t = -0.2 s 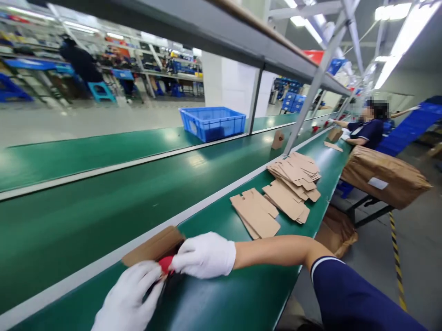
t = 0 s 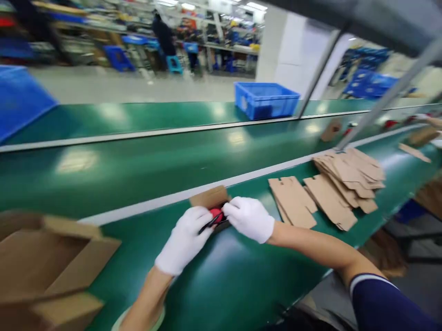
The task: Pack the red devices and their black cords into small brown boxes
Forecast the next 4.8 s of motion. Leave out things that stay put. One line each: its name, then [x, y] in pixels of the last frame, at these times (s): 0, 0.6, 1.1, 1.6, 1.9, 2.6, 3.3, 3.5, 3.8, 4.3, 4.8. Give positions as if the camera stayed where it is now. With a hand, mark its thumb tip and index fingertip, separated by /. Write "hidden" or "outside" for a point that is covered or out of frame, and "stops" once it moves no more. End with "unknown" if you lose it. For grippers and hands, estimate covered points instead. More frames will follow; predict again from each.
small brown cardboard box: [213, 206] [207, 202] [210, 202] [209, 199] [207, 194] [181, 158] [119, 167] stops
red device with black cord: [216, 216] [210, 211] [211, 211] [212, 214] [206, 198] [178, 160] [113, 169] stops
small brown cardboard box: [294, 201] [294, 201] [294, 201] [294, 201] [294, 201] [291, 203] [245, 210] [238, 214] [243, 228] [244, 218] [242, 228]
left hand: [212, 225]/[215, 224] [216, 222]/[215, 222] [218, 221]/[218, 222] [219, 222]/[217, 223] [202, 207]/[205, 209] [192, 172]/[190, 174] [238, 202]/[229, 178] [232, 200]/[228, 183] [237, 208]/[225, 176] [241, 217]/[237, 207] [243, 227]/[237, 217]
right hand: [226, 216]/[227, 215] [233, 198]/[232, 202] [236, 201]/[235, 203] [218, 215]/[218, 208] [258, 190]/[254, 188] [290, 176]/[294, 179] [273, 167]/[264, 164] [258, 175]/[256, 159] [247, 192]/[243, 188] [256, 187]/[243, 177] [250, 218]/[244, 213]

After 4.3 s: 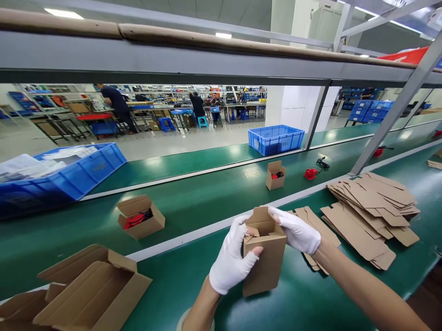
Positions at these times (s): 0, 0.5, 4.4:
small brown cardboard box: [263, 252] [262, 264] [244, 235]
left hand: [260, 248]/[256, 238] [262, 259]/[257, 247] unknown
right hand: [272, 218]/[259, 210] [268, 250]/[262, 245] unknown

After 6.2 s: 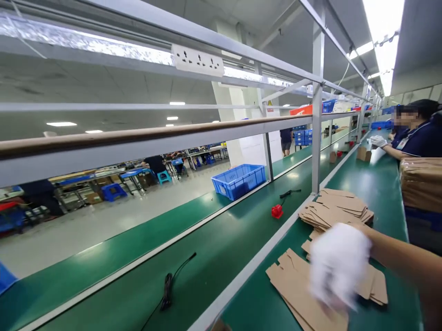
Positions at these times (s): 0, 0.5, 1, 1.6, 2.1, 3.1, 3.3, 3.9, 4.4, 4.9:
small brown cardboard box: [220, 326] [220, 326] [220, 326] [220, 326] outside outside outside outside stops
red device with black cord: [277, 211] [266, 214] [261, 238] hidden hidden outside outside outside outside outside

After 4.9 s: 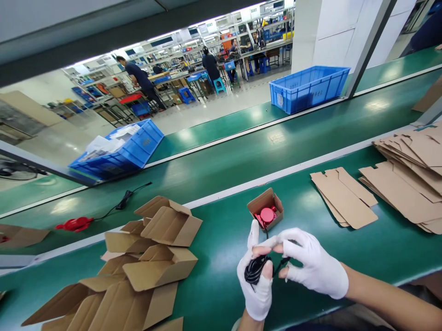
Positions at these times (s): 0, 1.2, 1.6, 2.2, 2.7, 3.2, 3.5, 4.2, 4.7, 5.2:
red device with black cord: [267, 215] [265, 222] [267, 217] [265, 216] [261, 214] [256, 216] [259, 219] [259, 219] [261, 223] [267, 215]
left hand: [268, 263]/[271, 252] [274, 225]/[258, 213] [272, 222]/[256, 212] [270, 223]/[252, 210] [266, 225]/[250, 212] [265, 224]/[251, 209] [267, 226]/[253, 211] [266, 228]/[250, 211] [268, 226]/[253, 210] [270, 224]/[256, 210]
right hand: [277, 268]/[270, 252] [278, 215]/[279, 218] [277, 211]/[276, 210] [265, 208]/[269, 207] [269, 222]/[269, 224] [264, 217]/[265, 218] [268, 218]/[268, 220] [266, 220]/[264, 223] [266, 210]/[265, 213] [281, 214]/[279, 210]

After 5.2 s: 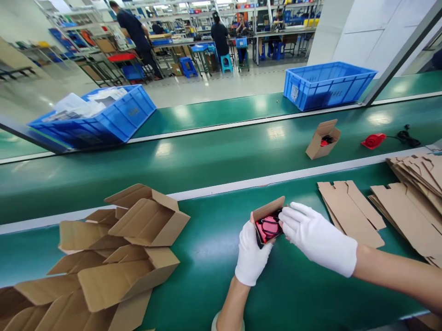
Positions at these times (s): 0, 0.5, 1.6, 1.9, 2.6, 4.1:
small brown cardboard box: [268, 222] [278, 230] [270, 225] [271, 228] [274, 230] [210, 166]
red device with black cord: [269, 227] [279, 237] [270, 230] [272, 234] [274, 236] [209, 167]
small brown cardboard box: [351, 211] [351, 211] [351, 211] [351, 211] [351, 211] [328, 226]
left hand: [270, 237]/[256, 217] [269, 237]/[256, 220] [268, 236]/[257, 222] [267, 237]/[253, 219] [266, 236]/[250, 218] [355, 243]/[317, 184]
right hand: [288, 232]/[285, 225] [279, 247]/[279, 232] [295, 229]/[291, 232] [287, 242]/[286, 240] [276, 244]/[279, 235] [377, 177]/[356, 180]

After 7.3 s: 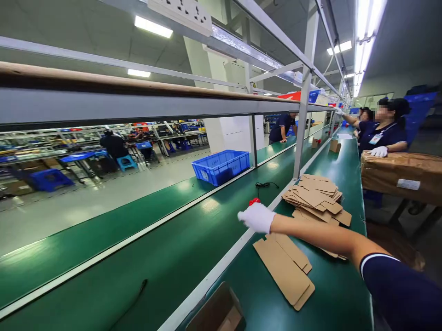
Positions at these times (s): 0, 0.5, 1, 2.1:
small brown cardboard box: [218, 313] [218, 313] hidden [214, 330]
red device with black cord: [254, 202] [247, 210] [286, 176] outside
right hand: [250, 225]/[246, 222] [253, 213]/[249, 209] [288, 172]/[284, 180] outside/[219, 322]

